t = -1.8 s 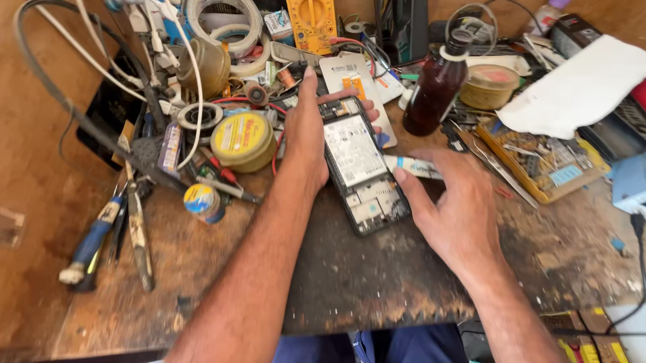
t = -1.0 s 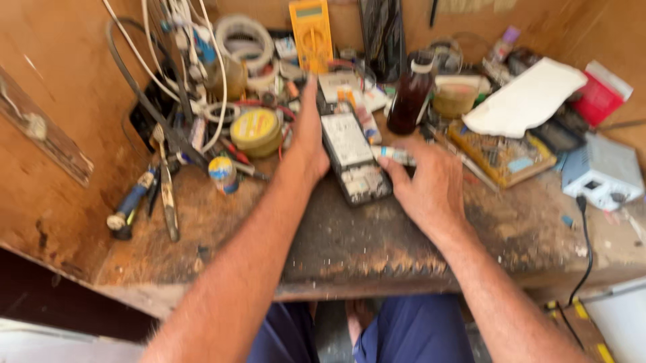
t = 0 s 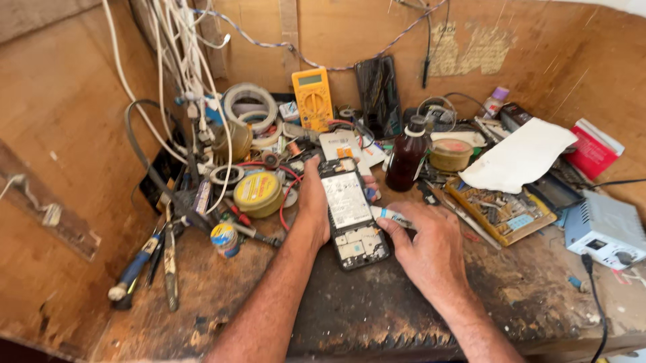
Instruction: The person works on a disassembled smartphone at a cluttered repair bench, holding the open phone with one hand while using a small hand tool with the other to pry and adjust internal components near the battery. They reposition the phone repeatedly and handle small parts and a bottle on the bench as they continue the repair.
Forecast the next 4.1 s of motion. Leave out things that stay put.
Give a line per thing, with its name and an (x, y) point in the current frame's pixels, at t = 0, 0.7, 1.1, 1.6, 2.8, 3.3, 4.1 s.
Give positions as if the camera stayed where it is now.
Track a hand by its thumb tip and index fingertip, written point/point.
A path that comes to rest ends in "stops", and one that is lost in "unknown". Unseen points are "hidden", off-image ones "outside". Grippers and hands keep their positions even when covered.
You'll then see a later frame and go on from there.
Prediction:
opened black smartphone with white battery: (351, 213) (352, 228) (353, 226) stops
thin white and blue pry tool: (391, 216) (383, 232) (381, 226) (379, 222) stops
left hand: (316, 156)/(358, 161) (317, 164)/(358, 164) (320, 164)/(355, 164) (330, 164)/(354, 162) stops
right hand: (382, 221)/(391, 210) (384, 226)/(392, 241) (377, 223)/(383, 237) (381, 223)/(383, 224) (378, 221)/(392, 234) (374, 220)/(387, 234) (378, 222)/(379, 222)

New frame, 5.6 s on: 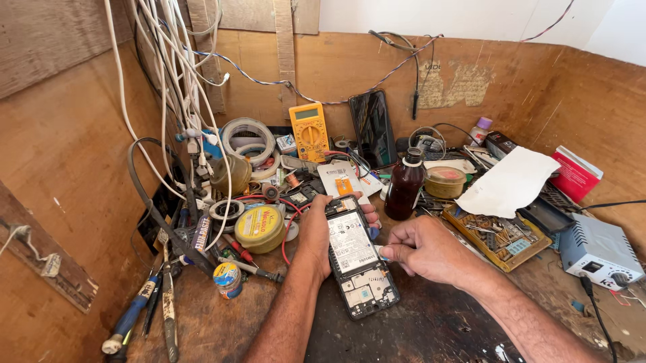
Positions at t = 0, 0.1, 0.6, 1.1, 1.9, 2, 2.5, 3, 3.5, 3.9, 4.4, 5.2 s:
opened black smartphone with white battery: (358, 256) (357, 256) (357, 256) (356, 255) (360, 253) (361, 254) (362, 254) (362, 254) (359, 254) (362, 247) (362, 243) (351, 239)
thin white and blue pry tool: (382, 252) (381, 251) (379, 250) (379, 250) (377, 245) (378, 245) (378, 246) (377, 245) (382, 249) (387, 246) (385, 240) (373, 232)
left hand: (329, 199)/(360, 195) (329, 198)/(361, 193) (330, 197)/(362, 192) (330, 197)/(361, 191) (328, 197)/(356, 195) (328, 197)/(357, 195) (329, 197)/(356, 196) (328, 196)/(355, 195) (325, 190)/(355, 191) (329, 196)/(350, 203) (324, 194)/(347, 197) (311, 193)/(334, 196)
right hand: (381, 252)/(393, 263) (379, 251)/(392, 261) (378, 249)/(390, 259) (381, 247)/(389, 257) (378, 246)/(380, 242) (378, 247)/(381, 243) (382, 247)/(387, 245) (384, 246)/(389, 247) (377, 245)/(386, 256) (385, 244)/(394, 254) (385, 235)/(391, 250) (373, 230)/(382, 235)

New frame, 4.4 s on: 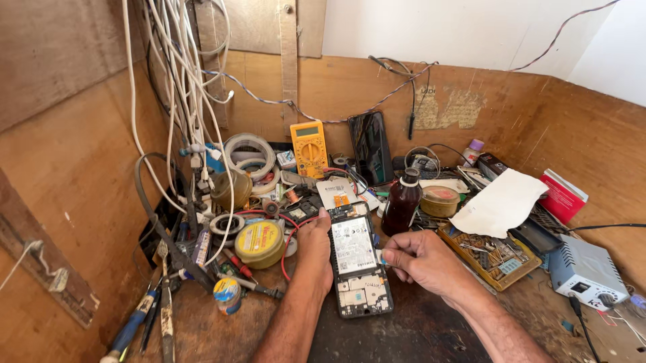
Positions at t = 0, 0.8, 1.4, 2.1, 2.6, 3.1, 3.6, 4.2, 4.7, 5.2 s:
opened black smartphone with white battery: (358, 259) (348, 255) (345, 252) (340, 248) (361, 227) (356, 233) (363, 233) (361, 232) (361, 233) (366, 234)
thin white and blue pry tool: (382, 257) (370, 248) (366, 244) (360, 242) (381, 222) (375, 230) (381, 229) stops
left hand: (323, 210)/(344, 213) (309, 209)/(331, 212) (305, 209)/(327, 210) (300, 208)/(322, 207) (313, 199)/(319, 193) (339, 203)/(339, 206) (340, 205)/(340, 208) (337, 205)/(335, 205) (337, 205)/(336, 204) (341, 210)/(339, 211)
right hand: (382, 252)/(387, 267) (370, 247)/(379, 252) (365, 241)/(375, 254) (361, 240)/(368, 243) (392, 231)/(396, 222) (387, 234)/(383, 221) (379, 231)/(391, 224) (394, 233)/(405, 231) (387, 232)/(392, 223) (385, 238)/(388, 222)

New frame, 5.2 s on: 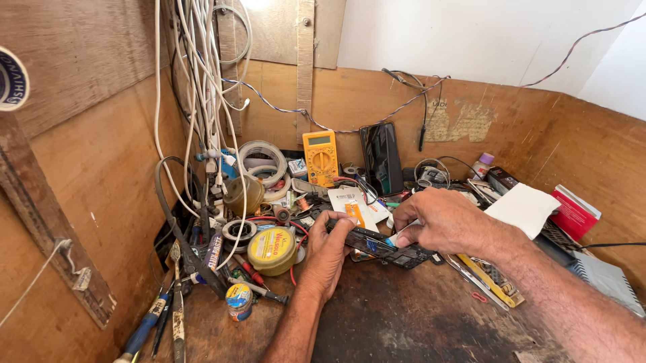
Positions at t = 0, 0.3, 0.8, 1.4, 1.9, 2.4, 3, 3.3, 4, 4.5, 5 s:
thin white and blue pry tool: (396, 238) (392, 239) (392, 238) (393, 236) (388, 234) (381, 229) (383, 235) (382, 236) (381, 237) (389, 227) (385, 228)
left hand: (351, 218)/(348, 219) (347, 217)/(348, 218) (349, 213)/(341, 208) (351, 211)/(340, 209) (354, 213)/(337, 209) (350, 209)/(334, 214) (351, 208)/(353, 217) (350, 206)/(357, 215) (350, 205)/(360, 217) (355, 207)/(362, 212) (356, 209)/(362, 213)
right hand: (395, 248)/(398, 231) (396, 246)/(393, 233) (412, 264)/(394, 240) (397, 240)/(404, 236) (390, 236)/(400, 231) (386, 233)/(385, 218) (410, 244)/(397, 230) (410, 245)/(402, 231) (406, 243)/(401, 234) (391, 231)/(406, 222) (390, 231)/(399, 224)

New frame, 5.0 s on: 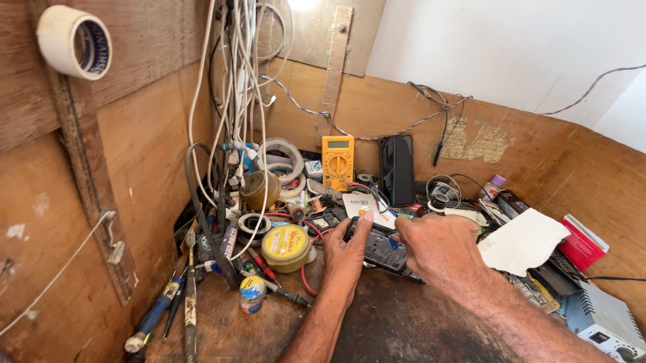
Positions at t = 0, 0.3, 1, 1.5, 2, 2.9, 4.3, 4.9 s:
opened black smartphone with white battery: (385, 251) (383, 249) (380, 248) (387, 251) (399, 247) (370, 275) (365, 256) (366, 259)
thin white and blue pry tool: (395, 239) (393, 241) (395, 240) (397, 238) (409, 220) (391, 275) (385, 258) (381, 262)
left hand: (367, 216)/(372, 222) (369, 217)/(364, 219) (365, 217)/(358, 220) (366, 214)/(368, 218) (365, 210)/(353, 205) (398, 312)/(337, 238) (389, 275)/(340, 222) (386, 281)/(335, 226)
right hand: (399, 242)/(409, 236) (403, 244)/(404, 230) (406, 256)/(404, 244) (396, 239)/(406, 227) (415, 232)/(420, 231) (393, 277)/(390, 285) (387, 264)/(387, 274) (379, 261)/(379, 271)

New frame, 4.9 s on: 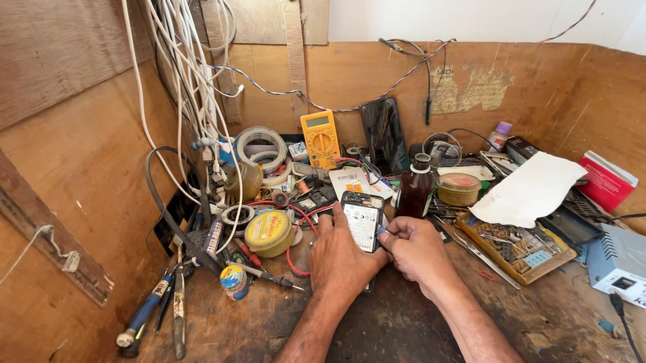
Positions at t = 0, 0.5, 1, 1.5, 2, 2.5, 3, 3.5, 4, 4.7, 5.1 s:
opened black smartphone with white battery: (362, 232) (367, 236) (364, 238) (358, 239) (357, 237) (357, 238) (357, 239) (360, 223) (357, 224) (347, 256) (349, 257)
thin white and blue pry tool: (382, 233) (385, 238) (383, 236) (379, 232) (377, 230) (377, 236) (376, 244) (375, 246) (372, 245) stops
left hand: (385, 250)/(328, 204) (383, 258)/(337, 205) (385, 255)/(337, 204) (381, 255)/(336, 206) (379, 252)/(362, 214) (377, 254)/(334, 201) (379, 242)/(359, 223) (363, 235)/(357, 233) (360, 232)/(351, 232) (363, 236)/(355, 238) (361, 236)/(352, 239)
right hand: (379, 232)/(380, 242) (386, 237)/(388, 243) (385, 234)/(389, 242) (381, 230)/(383, 237) (380, 229)/(383, 236) (378, 234)/(379, 242) (381, 236)/(375, 246) (378, 237)/(374, 248) (374, 237)/(375, 248) (374, 237)/(375, 248) (369, 235)/(372, 254)

